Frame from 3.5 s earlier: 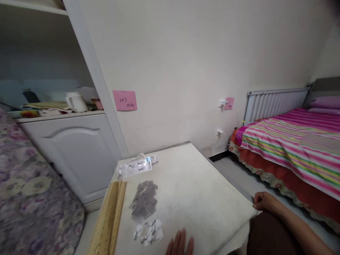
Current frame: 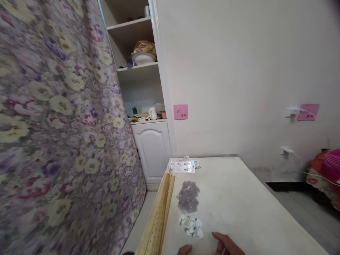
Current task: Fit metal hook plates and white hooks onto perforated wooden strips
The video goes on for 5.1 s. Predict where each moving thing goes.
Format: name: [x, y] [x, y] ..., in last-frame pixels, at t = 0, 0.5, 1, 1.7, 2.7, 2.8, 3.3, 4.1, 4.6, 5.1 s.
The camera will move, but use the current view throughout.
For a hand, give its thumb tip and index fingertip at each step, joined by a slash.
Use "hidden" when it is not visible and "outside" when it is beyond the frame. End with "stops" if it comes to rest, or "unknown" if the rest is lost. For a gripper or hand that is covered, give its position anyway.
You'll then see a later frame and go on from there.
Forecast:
perforated wooden strip: [159, 215] [159, 215] [159, 215] [159, 215] [163, 207] [163, 207] [185, 207] [225, 243] [226, 244] [228, 242]

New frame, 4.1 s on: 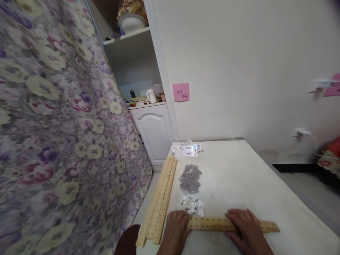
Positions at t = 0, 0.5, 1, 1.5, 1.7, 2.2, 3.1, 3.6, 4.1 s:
white hook: hidden hidden hidden hidden hidden hidden [199, 211] [208, 209] [185, 217]
left hand: [191, 230]/[193, 219] [184, 229]/[186, 217] [182, 226]/[183, 212] [179, 228]/[182, 212] [177, 229]/[180, 212] [176, 230]/[178, 213] [175, 230]/[179, 213] [177, 230]/[180, 214] [175, 233]/[176, 224]
right hand: [229, 233]/[226, 216] [233, 231]/[228, 219] [235, 230]/[232, 219] [208, 212]/[205, 212] [198, 213]/[196, 213] [198, 211]/[197, 214] [205, 213]/[204, 212] [211, 208]/[212, 210] [187, 214]/[185, 214]

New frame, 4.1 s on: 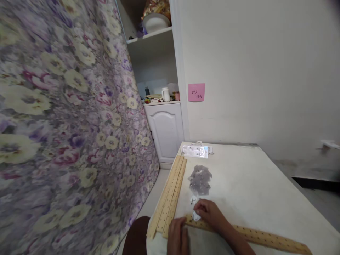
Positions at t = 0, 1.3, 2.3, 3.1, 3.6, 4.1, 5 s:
perforated wooden strip: [242, 232] [240, 236] [242, 236] [244, 234] [245, 233] [246, 238] [245, 239]
white hook: [196, 215] [188, 218] [188, 218] [188, 218] [188, 215] stops
left hand: [185, 229]/[186, 221] [186, 227]/[188, 232] [187, 227]/[188, 232] [187, 229]/[188, 232] [186, 229]/[188, 228] [185, 231]/[186, 228] [186, 235]/[188, 237]
right hand: [198, 213]/[196, 213] [191, 214]/[185, 214] [192, 221]/[185, 215] [192, 220]/[185, 214] [222, 235]/[218, 220] [227, 238]/[220, 226] [210, 206]/[208, 209]

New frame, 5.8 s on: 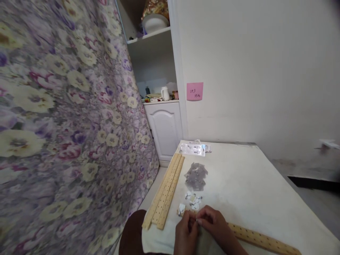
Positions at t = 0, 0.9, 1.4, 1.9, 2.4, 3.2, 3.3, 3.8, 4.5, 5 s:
white hook: [198, 220] [194, 215] stops
left hand: [199, 219]/[198, 224] [194, 222]/[194, 226] [195, 220]/[195, 225] [195, 221]/[195, 223] [196, 221]/[196, 223] [195, 219]/[197, 222] [195, 220]/[197, 223] [195, 220]/[197, 222] [193, 222]/[193, 221] [192, 223]/[194, 226]
right hand: [200, 219]/[198, 219] [199, 213]/[195, 212] [200, 209]/[195, 209] [199, 209]/[195, 209] [201, 215]/[196, 212] [202, 218]/[195, 211] [202, 218]/[195, 211] [202, 217]/[196, 215] stops

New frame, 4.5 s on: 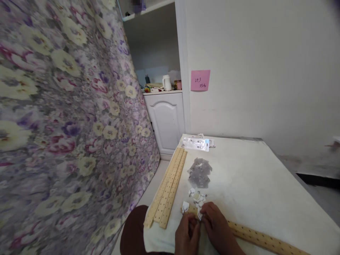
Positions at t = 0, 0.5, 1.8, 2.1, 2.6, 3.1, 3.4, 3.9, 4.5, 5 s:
white hook: hidden hidden hidden hidden [203, 197] [203, 195] [208, 194] [222, 203] [223, 215] [225, 218]
left hand: [198, 222]/[197, 221] [197, 224]/[198, 227] [201, 223]/[203, 218] [201, 223]/[204, 219] [198, 226]/[199, 217] [197, 225]/[199, 220] [199, 224]/[199, 220] [210, 222]/[210, 220] [218, 217]/[219, 213] [223, 215]/[219, 220]
right hand: [207, 218]/[201, 216] [208, 219]/[201, 216] [206, 214]/[202, 218] [206, 214]/[202, 219] [220, 213]/[214, 209] [210, 198]/[205, 196] [215, 195]/[214, 197] [225, 207]/[225, 207] [225, 214]/[225, 214] [229, 210]/[227, 215]

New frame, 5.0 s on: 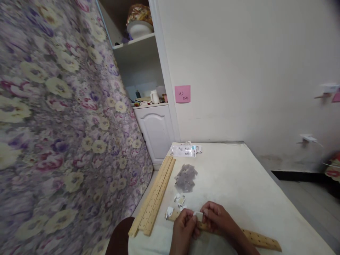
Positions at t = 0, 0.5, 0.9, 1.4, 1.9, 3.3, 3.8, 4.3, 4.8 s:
white hook: [198, 216] [206, 227] [201, 230] [200, 229] [201, 230] [199, 218] [198, 215] [200, 217] [202, 223]
left hand: [198, 215]/[196, 221] [206, 227]/[206, 235] [203, 229]/[204, 230] [201, 227]/[200, 231] [201, 225]/[201, 230] [196, 221]/[197, 225] [196, 220]/[196, 222] [197, 222]/[197, 226] [204, 227]/[199, 228]
right hand: [203, 209]/[203, 215] [206, 218]/[208, 221] [207, 233]/[207, 228] [207, 228]/[206, 228] [200, 224]/[203, 225] [200, 210]/[202, 217] [199, 222]/[198, 216] [203, 223]/[202, 215] [205, 227]/[201, 215]

